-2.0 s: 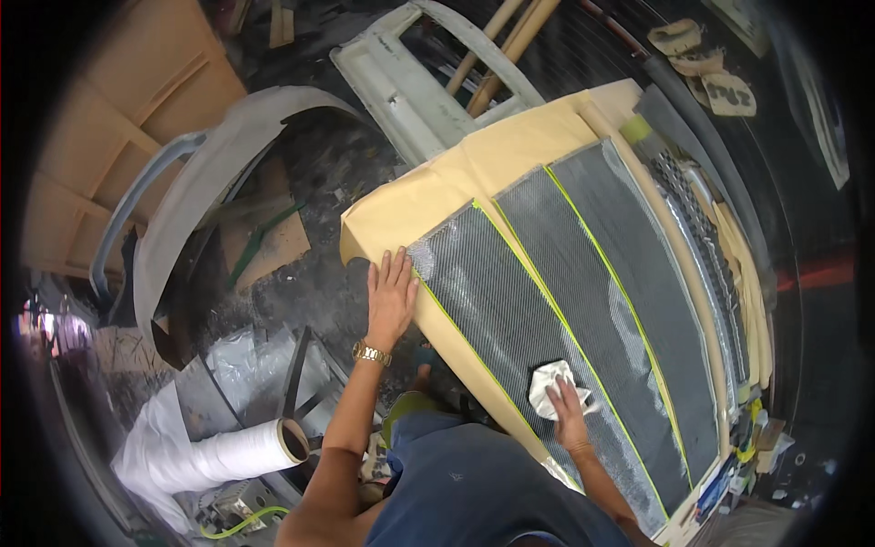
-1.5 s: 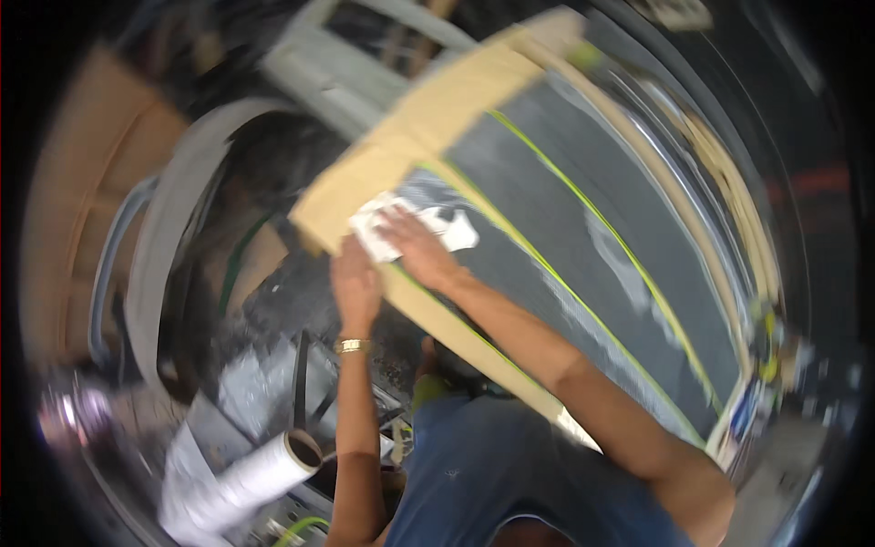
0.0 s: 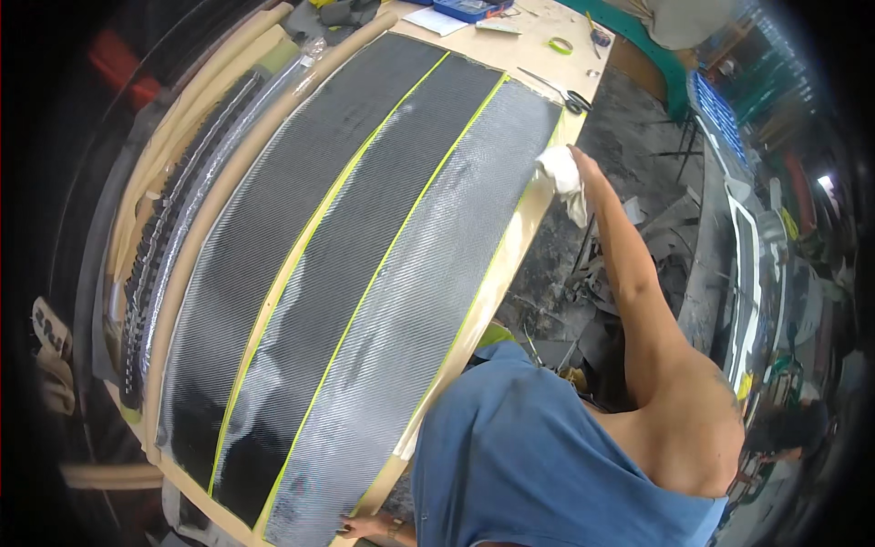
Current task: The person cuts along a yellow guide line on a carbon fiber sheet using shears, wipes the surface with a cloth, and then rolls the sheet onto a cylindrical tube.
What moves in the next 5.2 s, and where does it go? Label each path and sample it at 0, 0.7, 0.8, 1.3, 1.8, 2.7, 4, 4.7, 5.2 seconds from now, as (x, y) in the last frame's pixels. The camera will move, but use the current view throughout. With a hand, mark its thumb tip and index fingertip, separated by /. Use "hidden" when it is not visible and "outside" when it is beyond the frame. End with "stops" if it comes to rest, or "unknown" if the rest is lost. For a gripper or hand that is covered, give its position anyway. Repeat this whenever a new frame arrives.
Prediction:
white cloth: (563, 179) (568, 145) (585, 145) (463, 171) (404, 172) (487, 72) (292, 342) (221, 469) (260, 479)
yellow-edged carbon fiber strip: (424, 301) (430, 290) (439, 295) (453, 330) stops
left hand: (332, 518)/(332, 528) (326, 520)/(334, 520) (332, 520)/(341, 521) (319, 429)/(302, 431) (326, 346)/(301, 344) (331, 332)/(304, 331) (323, 431)/(294, 424) (289, 475)/(269, 474) (274, 525)/(264, 521)
right hand: (568, 143)/(556, 154) (562, 120)/(552, 126) (575, 120)/(567, 128) (480, 165)/(468, 154) (420, 188)/(391, 188) (477, 96)/(463, 83) (320, 351)/(285, 354) (237, 458)/(224, 470) (278, 488)/(266, 498)

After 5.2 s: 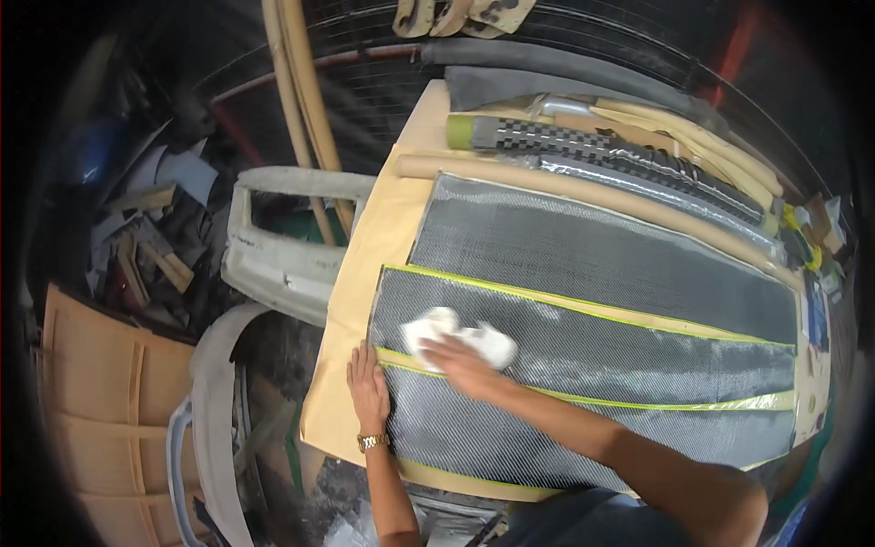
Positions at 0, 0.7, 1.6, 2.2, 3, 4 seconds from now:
white cloth: (455, 341) (633, 278) (604, 244) (571, 267) (799, 336) (819, 318)
yellow-edged carbon fiber strip: (588, 353) (588, 353) (588, 353) (588, 353) (766, 370) (759, 397)
left hand: (378, 367)/(370, 347) (536, 314)/(525, 282) (523, 314)/(507, 286) (506, 307)/(502, 278) (540, 409)/(510, 391) (652, 313)/(635, 292)
right hand: (452, 368)/(424, 352) (622, 283)/(622, 263) (588, 234)/(591, 220) (567, 293)/(556, 285) (795, 336)/(795, 329) (819, 330)/(822, 316)

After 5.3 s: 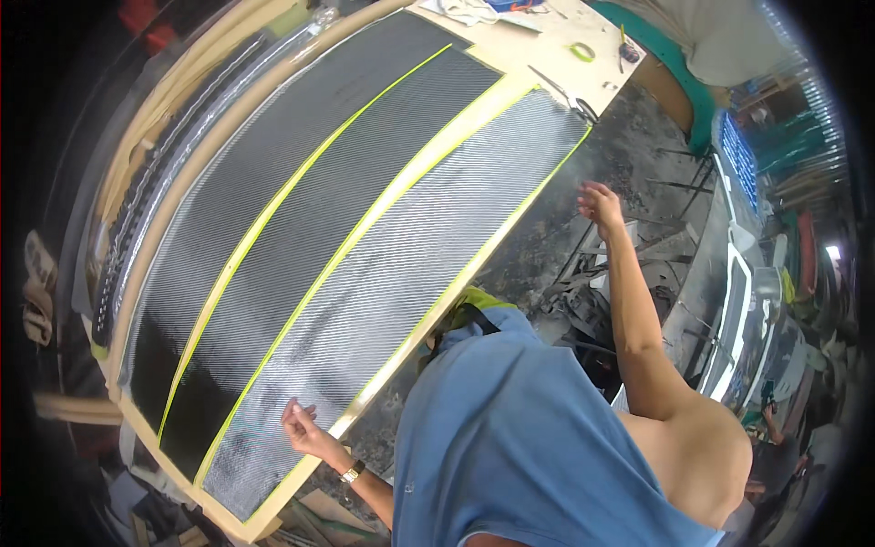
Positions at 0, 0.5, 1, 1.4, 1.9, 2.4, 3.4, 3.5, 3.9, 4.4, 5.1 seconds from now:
yellow-edged carbon fiber strip: (383, 290) (382, 283) (371, 304) (333, 359) (287, 403) (297, 406) (273, 424) (273, 424) (273, 426) (274, 420) (265, 432)
left hand: (291, 410)/(300, 407) (376, 344)/(375, 341) (535, 202)/(495, 162) (370, 260)/(388, 274) (223, 516)/(215, 508) (253, 513)/(254, 509) (241, 484)/(239, 480) (267, 420)/(258, 413) (272, 331)/(271, 317) (282, 346)/(291, 343) (278, 358)/(270, 318)
right hand: (587, 188)/(583, 182) (573, 137)/(573, 146) (526, 127)/(535, 127) (414, 261)/(408, 243) (385, 265)/(383, 263) (362, 327)/(367, 320) (349, 327)/(364, 313) (352, 322)/(360, 309) (322, 329)/(336, 315) (314, 340)/(310, 333) (301, 373)/(284, 360)

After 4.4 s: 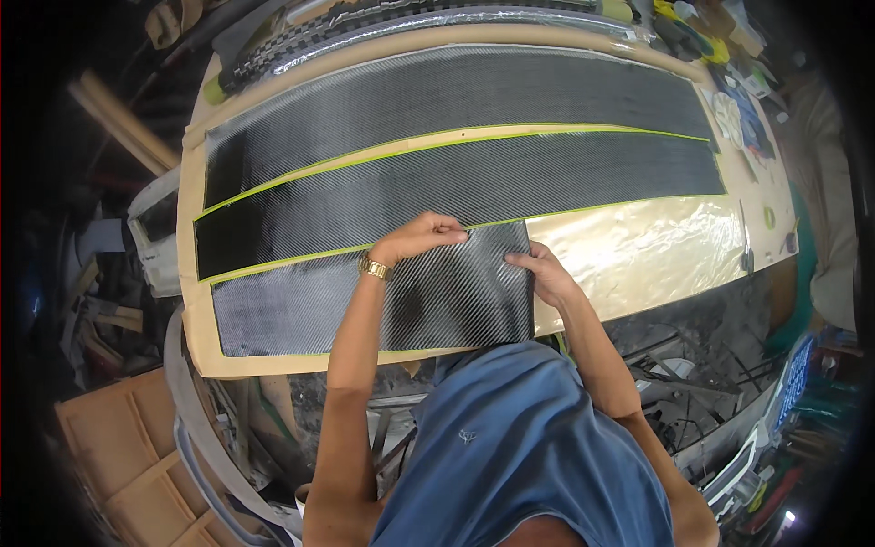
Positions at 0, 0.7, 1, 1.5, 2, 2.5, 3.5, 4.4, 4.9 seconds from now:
yellow-edged carbon fiber strip: (383, 294) (371, 299) (370, 299) (370, 295) (376, 298) (391, 297) (346, 291) (411, 259) (689, 205)
left hand: (466, 238)/(465, 242) (464, 245)/(479, 206) (464, 242)/(474, 202) (467, 246)/(480, 209) (506, 243)/(503, 235) (524, 307)/(515, 258) (297, 328)/(295, 327) (313, 311)/(332, 286) (595, 204)/(571, 180)
right hand: (506, 258)/(497, 248) (474, 275)/(473, 252) (471, 272)/(471, 257) (488, 274)/(490, 263) (615, 291)/(627, 258) (622, 259)/(632, 261) (423, 275)/(446, 277) (529, 250)/(505, 209) (752, 204)/(748, 186)

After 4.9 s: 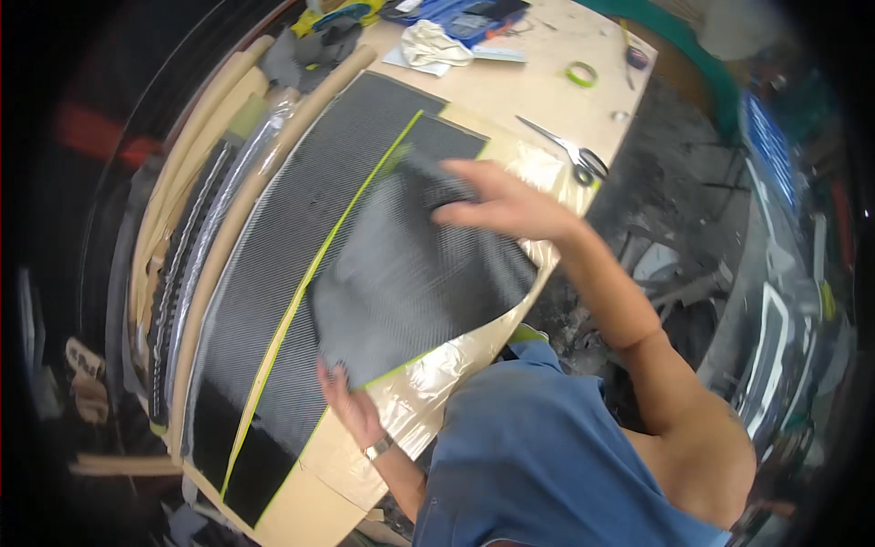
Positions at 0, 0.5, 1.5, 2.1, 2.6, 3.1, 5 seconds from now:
yellow-edged carbon fiber strip: (413, 271) (540, 224) (534, 206) stops
yellow-edged carbon fiber strip: (294, 383) (294, 383) (285, 401) (255, 425) (302, 410) (281, 447) (307, 393)
left hand: (340, 369)/(322, 355) (491, 309)/(465, 288) (378, 282)/(325, 282) (230, 479)/(231, 476) (258, 511)/(260, 512) (251, 523)/(254, 526) (300, 461)/(288, 454)
right hand: (443, 217)/(429, 184) (580, 142)/(573, 132) (316, 296)/(331, 290) (334, 387)/(342, 386) (321, 377)/(333, 374) (301, 395)/(313, 381) (319, 358)/(332, 324)

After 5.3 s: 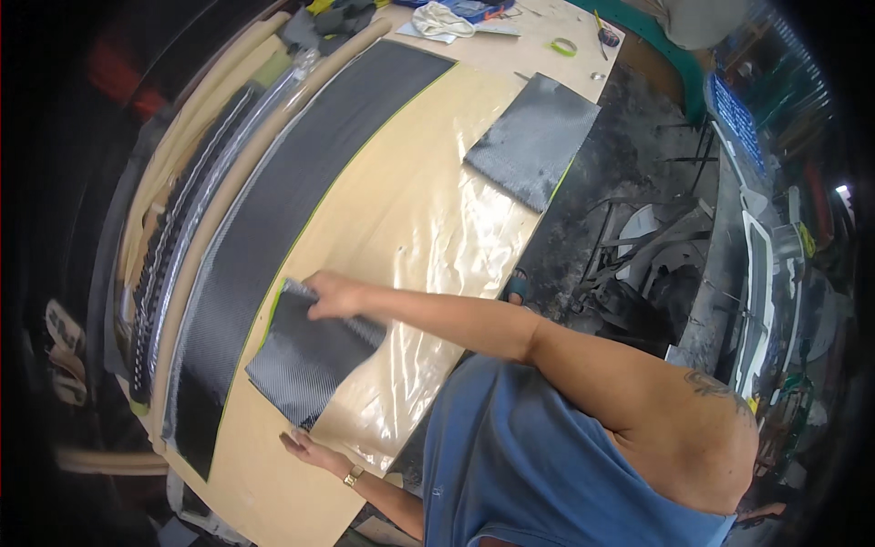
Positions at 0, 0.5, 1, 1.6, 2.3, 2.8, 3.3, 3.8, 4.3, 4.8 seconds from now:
yellow-edged carbon fiber strip: (533, 141) (528, 157) (523, 170) (516, 34) (189, 84) (238, 108) stops
yellow-edged carbon fiber strip: (312, 356) (533, 138) (518, 153) (489, 13) (181, 87) (222, 115) stops
wide carbon fiber sheet: (273, 212) (273, 212) (273, 212) (273, 212) (273, 212) (273, 212) (273, 212) (284, 221) (497, 100) (459, 260)
long brown cardboard tube: (226, 189) (226, 189) (226, 189) (226, 189) (226, 189) (226, 189) (257, 206) (301, 183) (374, 186) (369, 237)
left hand: (294, 431)/(283, 430) (422, 302)/(399, 301) (480, 215)/(459, 208) (414, 222)/(406, 213) (411, 269)/(405, 267) (376, 272)/(371, 272) (340, 256)/(319, 248) (200, 315)/(174, 295) (250, 427)/(176, 395) (318, 378)/(273, 351)
right hand: (312, 316)/(306, 302) (523, 88)/(504, 75) (541, 101)/(546, 101) (531, 2)/outside (209, 13)/(203, 18) (325, 83)/(315, 77) (351, 58)/(329, 46) (418, 23)/outside outside (487, 84)/(460, 60)

